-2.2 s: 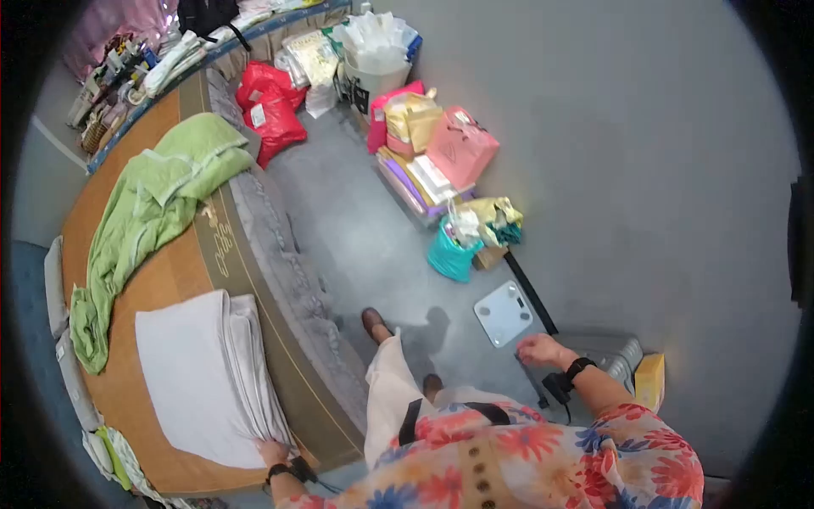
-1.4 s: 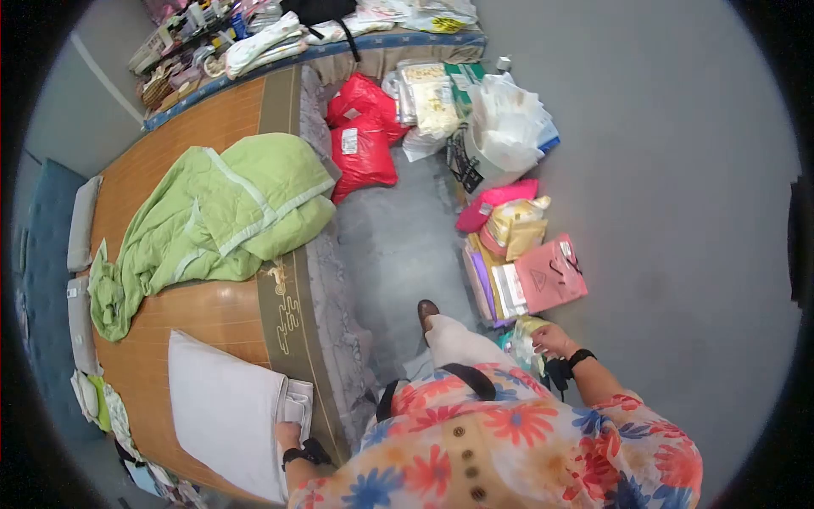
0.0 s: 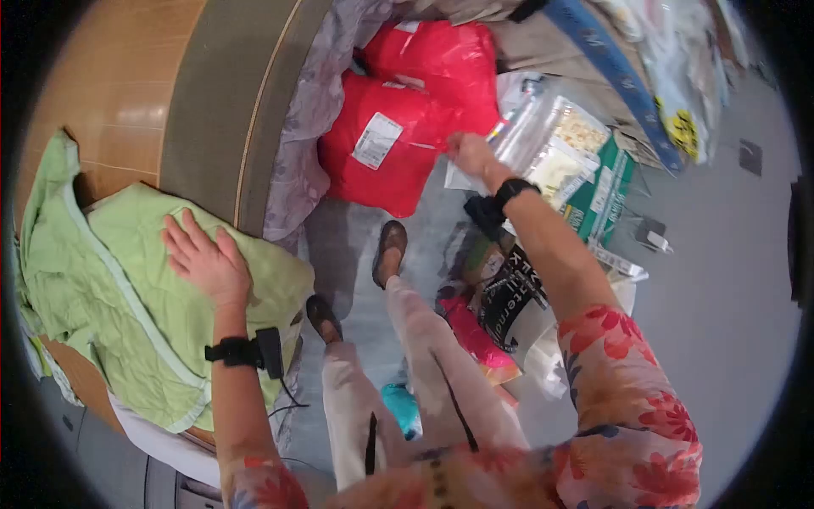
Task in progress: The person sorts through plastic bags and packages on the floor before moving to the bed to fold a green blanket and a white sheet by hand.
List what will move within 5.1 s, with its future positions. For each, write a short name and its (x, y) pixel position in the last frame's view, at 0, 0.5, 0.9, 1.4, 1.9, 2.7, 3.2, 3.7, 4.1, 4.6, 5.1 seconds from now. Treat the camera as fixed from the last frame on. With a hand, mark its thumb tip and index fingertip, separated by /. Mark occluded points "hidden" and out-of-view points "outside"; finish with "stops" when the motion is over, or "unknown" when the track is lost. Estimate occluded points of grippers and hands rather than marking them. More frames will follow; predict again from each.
red plastic parcel: (385, 143) (375, 146) (379, 159) (409, 128) (397, 129) (395, 142) (381, 151) (379, 158) (376, 164) stops
right hand: (449, 153)/(449, 142) (394, 120)/(398, 84) (401, 150)/(403, 139) (436, 150)/(435, 135) (416, 168)/(420, 158) (404, 187)/(412, 168) (433, 152)/(432, 137) (418, 178)/(417, 155) (483, 78)/(500, 59) (433, 59)/(441, 33) (459, 59)/(457, 50)

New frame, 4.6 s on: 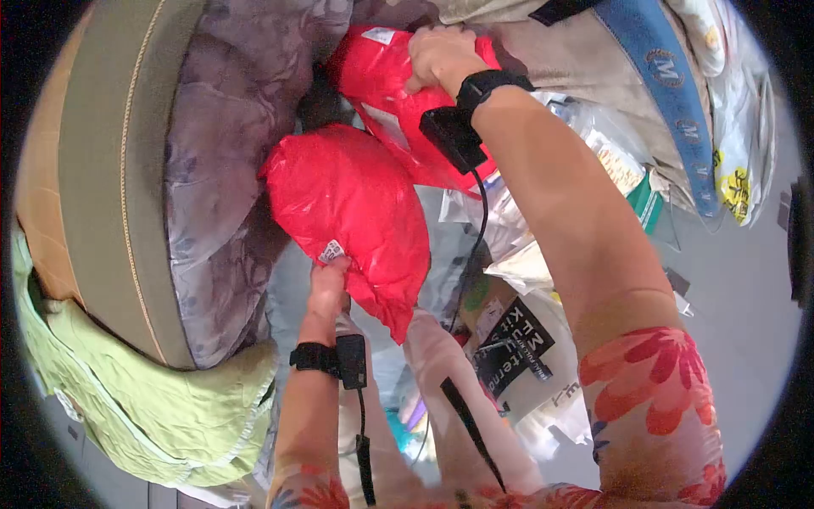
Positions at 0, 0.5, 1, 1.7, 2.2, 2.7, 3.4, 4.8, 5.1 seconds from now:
red plastic parcel: (350, 216) (348, 223) (359, 215) (408, 167) (419, 175) stops
red plastic parcel: (410, 102) (409, 107) (425, 78) (450, 74) stops
cream cloth in clear packet: (521, 265) (521, 265) (521, 265) (521, 265) (521, 265) (618, 261) (650, 301) (608, 251) (598, 271)
orange-patterned cloth in clear packet: (619, 165) (619, 165) (619, 165) (619, 165) (619, 165) (619, 165) (619, 165) (581, 211) (601, 231)
left hand: (346, 256)/(346, 247) (340, 262)/(335, 248) (350, 250)/(348, 245) (422, 198)/(407, 201) (445, 251)/(426, 237) (401, 313)/(395, 300) (426, 326)/(426, 308) (390, 335)/(388, 321) (385, 336)/(385, 323)
right hand: (413, 80)/(426, 39) (449, 87)/(447, 71) (503, 84)/(516, 70) (551, 200)/(552, 190) (532, 272)/(530, 251) (555, 261)/(550, 247) (632, 293)/(635, 289) (557, 247)/(556, 233) (577, 257)/(580, 256)

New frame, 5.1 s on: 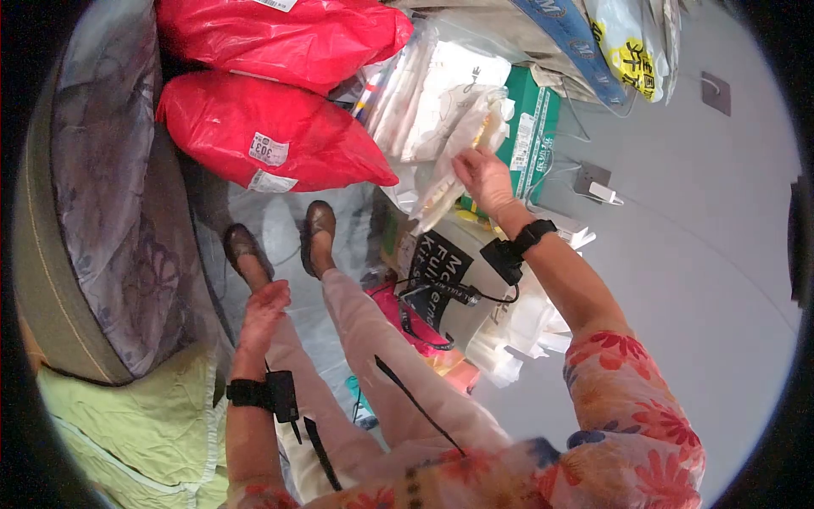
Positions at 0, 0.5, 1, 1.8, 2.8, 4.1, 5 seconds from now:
cream cloth in clear packet: (460, 163) (464, 158) (480, 144) (470, 116) (481, 102) (450, 163) (450, 163)
orange-patterned cloth in clear packet: (476, 131) (466, 131) (479, 111) (446, 99) (482, 86) stops
green blanket: (140, 433) (140, 433) (140, 433) (140, 433) (140, 433) (140, 433) (116, 465)
left hand: (287, 295)/(286, 284) (409, 241)/(392, 202) (462, 164)/(456, 153) (427, 109)/(398, 77) (401, 211)/(393, 183) (210, 459)/(174, 447) (198, 466)/(184, 461)
right hand: (457, 164)/(461, 162) (453, 156)/(457, 159) (477, 232)/(482, 213) (440, 122)/(483, 100) (464, 128)/(483, 110) (361, 354)/(347, 330) (384, 394)/(378, 374)

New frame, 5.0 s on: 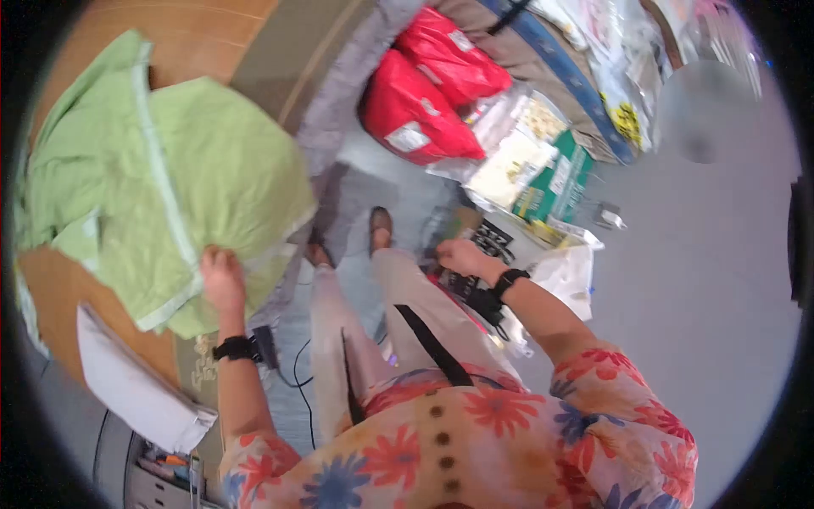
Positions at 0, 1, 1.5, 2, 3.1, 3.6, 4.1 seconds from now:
green blanket: (165, 191) (63, 222) (96, 169) hidden (40, 224) (90, 152) (40, 223)
left hand: (234, 262)/(227, 248) (146, 317)/(135, 284) (152, 314)/(148, 309) unknown
right hand: (442, 261)/(440, 252) (170, 303)/(157, 264) unknown

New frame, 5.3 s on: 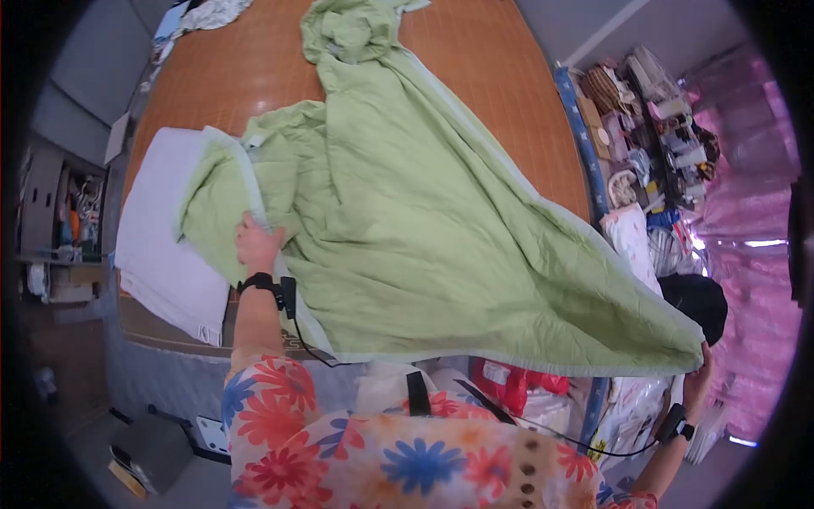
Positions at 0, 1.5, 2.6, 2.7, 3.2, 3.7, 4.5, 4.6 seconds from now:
green blanket: (420, 235) (574, 307) (567, 305) (567, 306) (561, 309) (557, 312) (594, 337) (610, 350)
left hand: (280, 232)/(249, 215) (496, 344)/(516, 332) (482, 407)/(478, 395) (484, 405)/(481, 394) (473, 406)/(471, 395) (467, 409)/(471, 398) (514, 425)/(522, 411) (525, 453)/(535, 442)
right hand: (707, 357)/(705, 341) (527, 421)/(522, 410) (550, 421)/(537, 415) (547, 421)/(534, 415) (543, 423)/(530, 418) (542, 428)/(530, 422) (586, 389)/(573, 383) (605, 377)/(593, 372)

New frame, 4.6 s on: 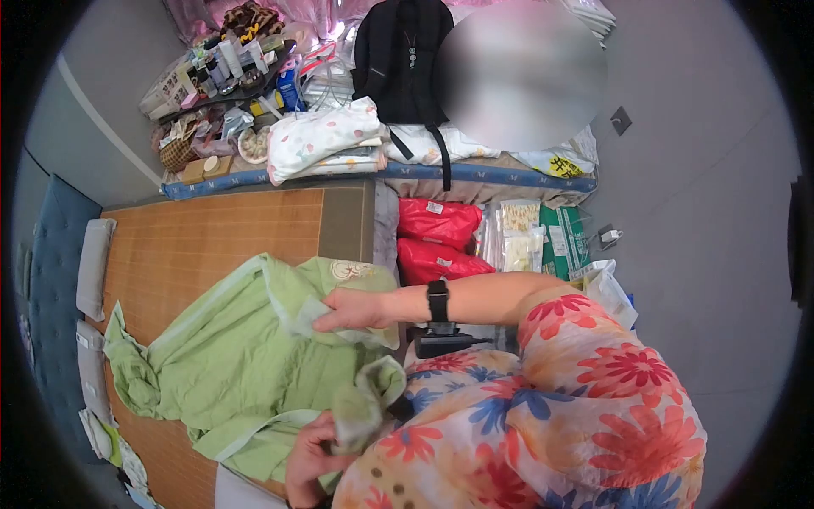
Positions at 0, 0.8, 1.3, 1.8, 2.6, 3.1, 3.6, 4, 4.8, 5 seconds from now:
green blanket: (254, 356) (219, 403) (194, 405) (189, 390) (194, 394) (267, 386) (256, 363) (165, 359) (197, 466) (196, 456)
left hand: (358, 453)/(349, 440) (305, 439)/(283, 413) (258, 402)/(248, 377) (269, 386)/(258, 378) (307, 372)/(303, 360) (287, 339)/(281, 334) (238, 331)/(232, 329) unknown
right hand: (314, 328)/(314, 334) (305, 382)/(304, 386) (267, 361)/(261, 362) (269, 367)/(265, 369) (330, 365)/(306, 360) (526, 166)/(505, 137) (531, 18)/(513, 18) outside (300, 433)/(261, 423) (311, 413)/(298, 405)

